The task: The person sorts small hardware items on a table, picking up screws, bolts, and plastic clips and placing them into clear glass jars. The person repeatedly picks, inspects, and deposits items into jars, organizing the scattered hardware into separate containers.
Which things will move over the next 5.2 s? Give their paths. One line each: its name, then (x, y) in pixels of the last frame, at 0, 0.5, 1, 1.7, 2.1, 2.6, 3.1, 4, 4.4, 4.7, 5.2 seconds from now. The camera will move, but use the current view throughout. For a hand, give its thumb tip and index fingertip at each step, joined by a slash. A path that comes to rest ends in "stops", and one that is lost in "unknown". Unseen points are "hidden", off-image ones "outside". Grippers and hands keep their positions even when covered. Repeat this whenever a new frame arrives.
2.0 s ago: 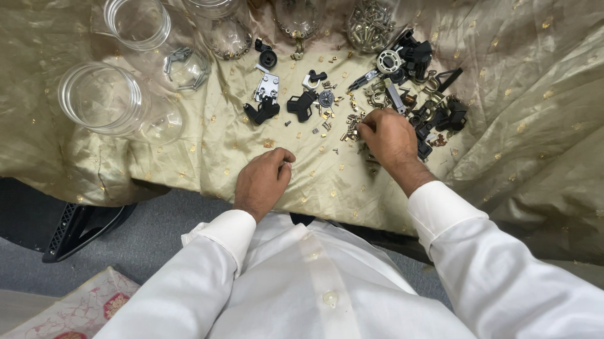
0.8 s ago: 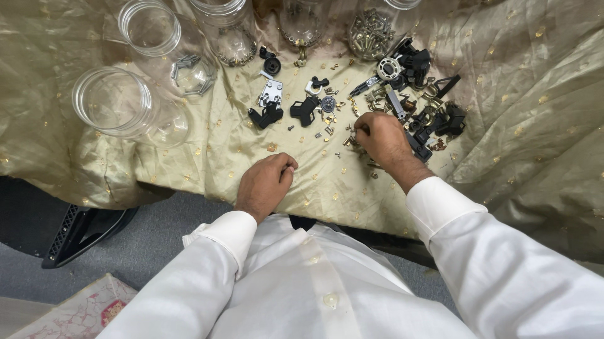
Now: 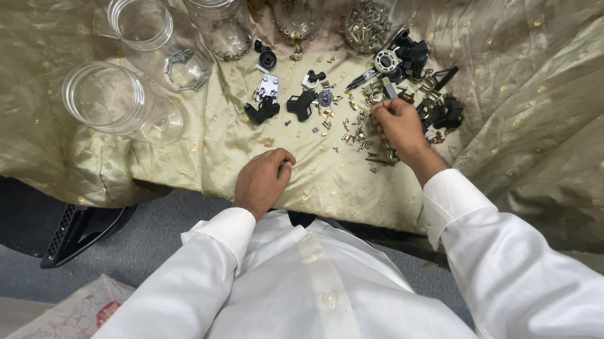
left hand: (289, 165)/(289, 163) (288, 165)/(289, 163) (288, 165)/(288, 163) (288, 166)/(289, 164) (289, 166)/(290, 164) (289, 166)/(289, 165) (289, 165)/(289, 164) (294, 126)/(306, 132) (287, 146)/(294, 157) (288, 156)/(293, 171) (287, 155)/(294, 172)
right hand: (377, 110)/(375, 112) (366, 119)/(364, 116) (370, 109)/(372, 111) (350, 133)/(352, 133) (371, 127)/(364, 123) (363, 139)/(365, 134) (368, 129)/(372, 130) (301, 152)/(291, 142) (321, 138)/(316, 125) (335, 144)/(328, 130) (350, 136)/(345, 128)

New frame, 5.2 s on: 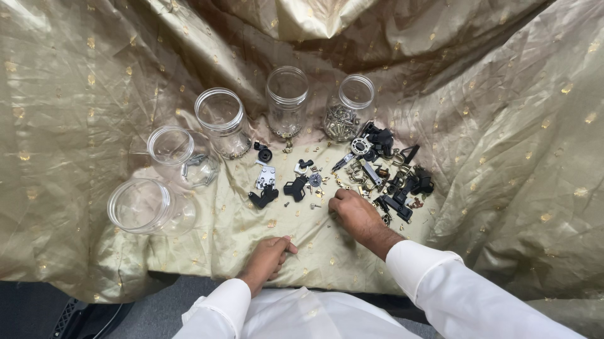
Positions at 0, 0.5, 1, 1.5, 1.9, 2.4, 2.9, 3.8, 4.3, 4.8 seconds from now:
bunch of small metal screws: hidden hidden (276, 246) (285, 239) (292, 233) hidden hidden hidden (267, 203) (241, 197)
left hand: (286, 239)/(294, 254) (286, 239)/(294, 253) (275, 225)/(288, 227) (292, 209)/(302, 208) (294, 220)/(299, 207) (338, 203)/(351, 195) (308, 209)/(319, 196) (278, 196)/(290, 197) (266, 185)/(273, 184) (241, 169)/(251, 178)
right hand: (339, 217)/(334, 210) (339, 218)/(335, 210) (329, 212)/(327, 207) (295, 223)/(293, 219) (333, 195)/(329, 191) (337, 201)/(324, 200) (319, 217)/(316, 222) (280, 212)/(273, 209) (259, 179)/(256, 174) (227, 109)/(221, 103)

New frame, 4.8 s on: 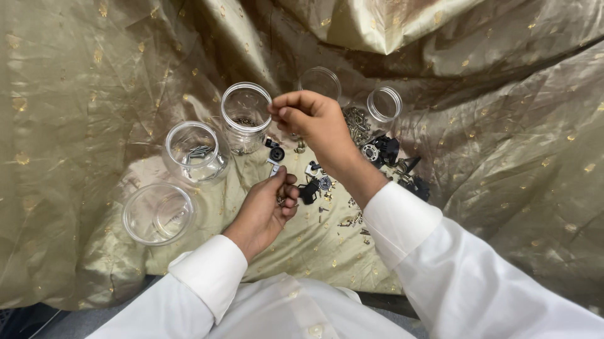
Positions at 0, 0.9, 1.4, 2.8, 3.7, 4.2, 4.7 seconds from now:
left hand: (283, 171)/(292, 181) (271, 166)/(291, 159) (267, 159)/(290, 158) (267, 167)/(279, 163) (260, 168)/(268, 154) (302, 156)/(314, 128) (280, 169)/(294, 173)
right hand: (283, 111)/(275, 104) (269, 104)/(266, 101) (282, 189)/(276, 178) (274, 171)/(268, 159) (275, 112)/(270, 110) (304, 151)/(287, 156) (295, 188)/(287, 183)

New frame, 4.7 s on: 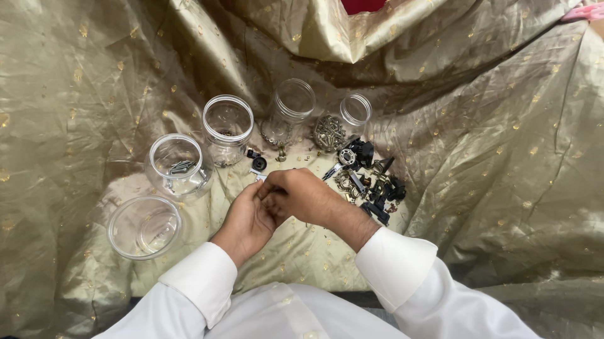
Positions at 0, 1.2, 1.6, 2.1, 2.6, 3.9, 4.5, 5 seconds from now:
left hand: (262, 181)/(275, 185) (249, 193)/(258, 191) (235, 169)/(244, 159) (281, 177)/(296, 163) (267, 178)/(281, 157) (261, 220)/(269, 216) (287, 240)/(290, 237) (297, 256)/(294, 255)
right hand: (276, 198)/(268, 194) (234, 118)/(238, 116) (273, 147)/(264, 153) (283, 175)/(267, 178) (264, 192)/(246, 196) (234, 118)/(219, 108) (365, 241)/(355, 240) (361, 220)/(358, 215)

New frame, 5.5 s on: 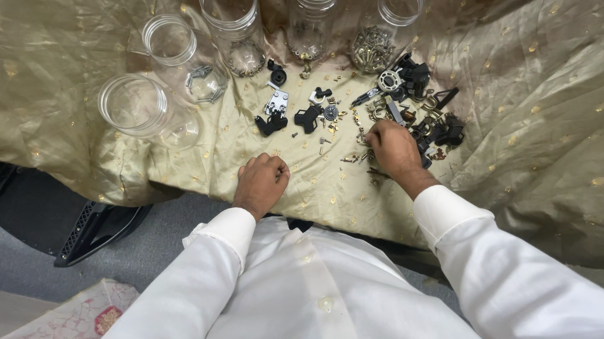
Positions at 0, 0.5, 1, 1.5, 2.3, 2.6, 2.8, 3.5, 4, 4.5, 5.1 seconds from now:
right hand: (372, 135)/(375, 134) (360, 134)/(368, 132) (389, 117)/(381, 115) (364, 136)/(365, 133) (377, 119)/(376, 121) (378, 131)/(376, 127) (370, 141)/(372, 135) (373, 136)/(376, 136) (377, 129)/(373, 128) (375, 116)/(368, 118) (347, 122)/(346, 122)

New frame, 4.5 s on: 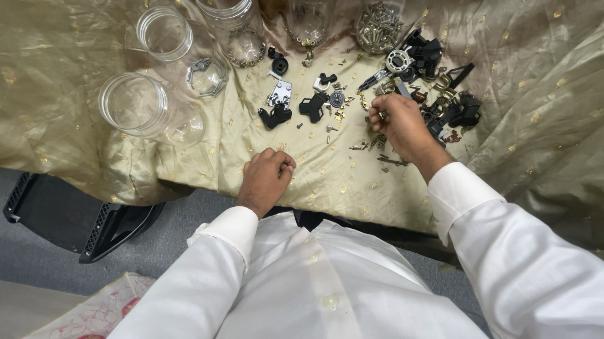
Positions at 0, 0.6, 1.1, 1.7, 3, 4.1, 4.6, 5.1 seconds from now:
right hand: (379, 102)/(372, 105) (351, 110)/(349, 110) (347, 108)/(350, 104) (344, 67)/(342, 58) (340, 65)/(341, 61) (363, 65)/(362, 65) (341, 89)/(345, 87) (352, 101)/(354, 100)

